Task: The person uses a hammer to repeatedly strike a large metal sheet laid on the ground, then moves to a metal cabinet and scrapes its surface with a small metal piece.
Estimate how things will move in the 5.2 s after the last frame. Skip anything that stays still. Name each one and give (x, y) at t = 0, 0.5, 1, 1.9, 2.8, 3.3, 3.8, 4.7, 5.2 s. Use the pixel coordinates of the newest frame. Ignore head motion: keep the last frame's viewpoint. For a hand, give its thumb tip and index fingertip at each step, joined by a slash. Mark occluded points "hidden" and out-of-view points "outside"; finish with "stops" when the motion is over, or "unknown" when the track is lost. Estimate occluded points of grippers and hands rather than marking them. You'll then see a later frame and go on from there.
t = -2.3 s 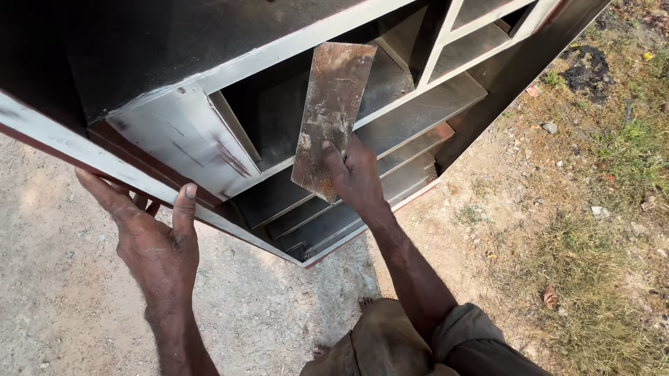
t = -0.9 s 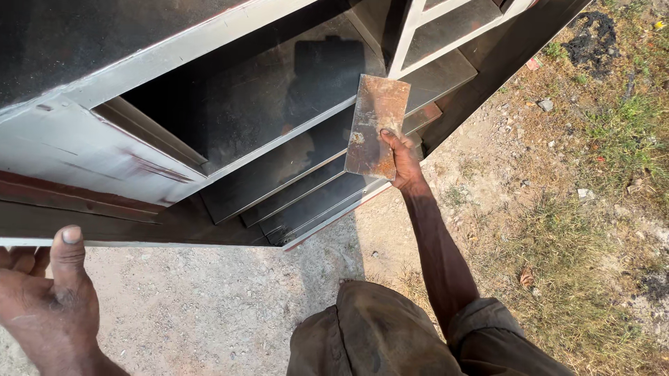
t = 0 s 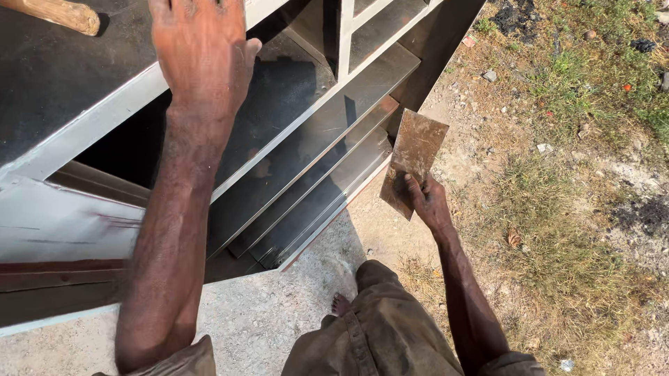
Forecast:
rusty rectangular metal scraper plate: (414, 162) (451, 80) (373, 104) (359, 85) (436, 65) (410, 46) (409, 32) (438, 29) outside
left hand: (247, 44)/outside (197, 75)/(197, 6) (197, 100)/(187, 60) (194, 94)/(179, 48) (199, 73)/(193, 20) (198, 82)/(185, 24) (205, 69)/(196, 23) (208, 68)/outside (205, 53)/(192, 5)
right hand: (410, 177)/(415, 183) (451, 87)/(450, 102) (393, 101)/(393, 111) (389, 109)/(384, 95) (435, 74)/(435, 77) (444, 58)/(431, 45) (439, 43)/(432, 36) (442, 39)/(440, 46) (497, 1)/(501, 23)

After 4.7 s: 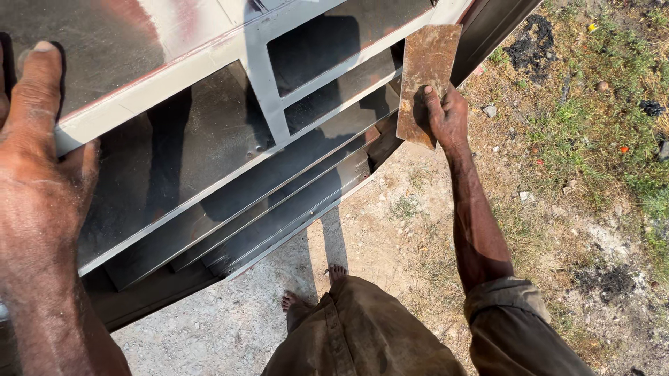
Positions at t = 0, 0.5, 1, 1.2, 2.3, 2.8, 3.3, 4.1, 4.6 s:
rusty rectangular metal scraper plate: (426, 81) (536, 53) (512, 6) outside outside outside (508, 20) (428, 75) (319, 58)
left hand: (90, 135)/(45, 62) (87, 117)/(56, 68) (106, 136)/(69, 84) (105, 143)/(70, 94) (131, 136)/(98, 120) (131, 142)/(97, 128) unknown
right hand: (427, 96)/(427, 98) (486, 78)/(490, 99) (491, 35)/(494, 20) (490, 35)/(493, 21) (487, 3)/outside outside (492, 31)/(493, 28) (386, 105)/(393, 97) (396, 61)/(370, 11)

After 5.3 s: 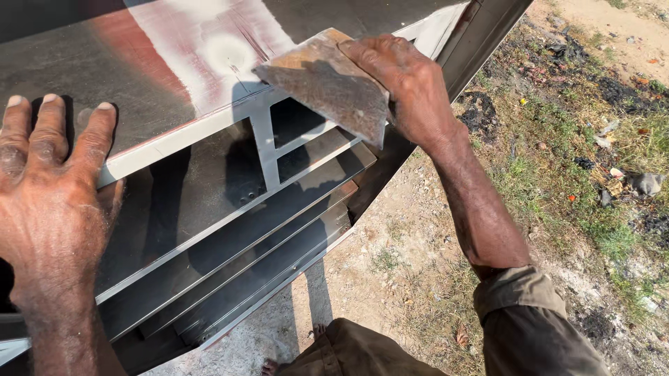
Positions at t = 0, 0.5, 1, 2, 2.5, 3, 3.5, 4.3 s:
rusty rectangular metal scraper plate: (329, 86) (488, 32) (390, 96) (251, 224) (319, 143) (290, 173) (283, 139) (396, 109)
left hand: (109, 188)/(92, 133) (106, 186)/(89, 137) (109, 183)/(91, 132) (79, 204)/(71, 147) (61, 201)/(60, 143) (57, 204)/(50, 145) (68, 191)/(61, 135) (90, 181)/(78, 131)
right hand: (398, 75)/(372, 55) (477, 50)/(484, 48) (396, 123)/(404, 107) (290, 234)/(285, 217) (310, 184)/(320, 174) (321, 208)/(313, 183) (326, 184)/(317, 159) (391, 121)/(390, 120)

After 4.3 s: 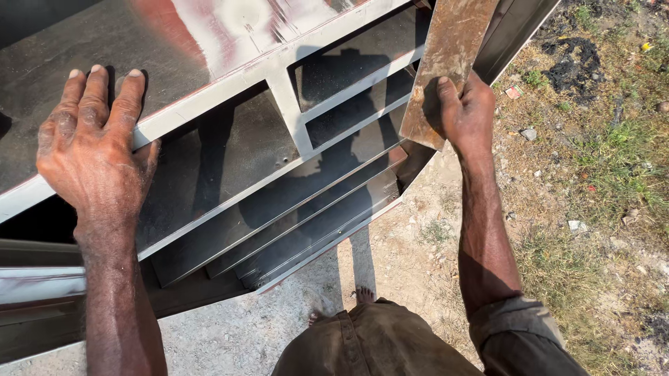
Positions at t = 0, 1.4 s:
rusty rectangular metal scraper plate: (447, 65) (394, 173)
left hand: (149, 143)/(131, 98) (195, 122)/(164, 78)
right hand: (440, 79)/(439, 78) (404, 181)/(398, 174)

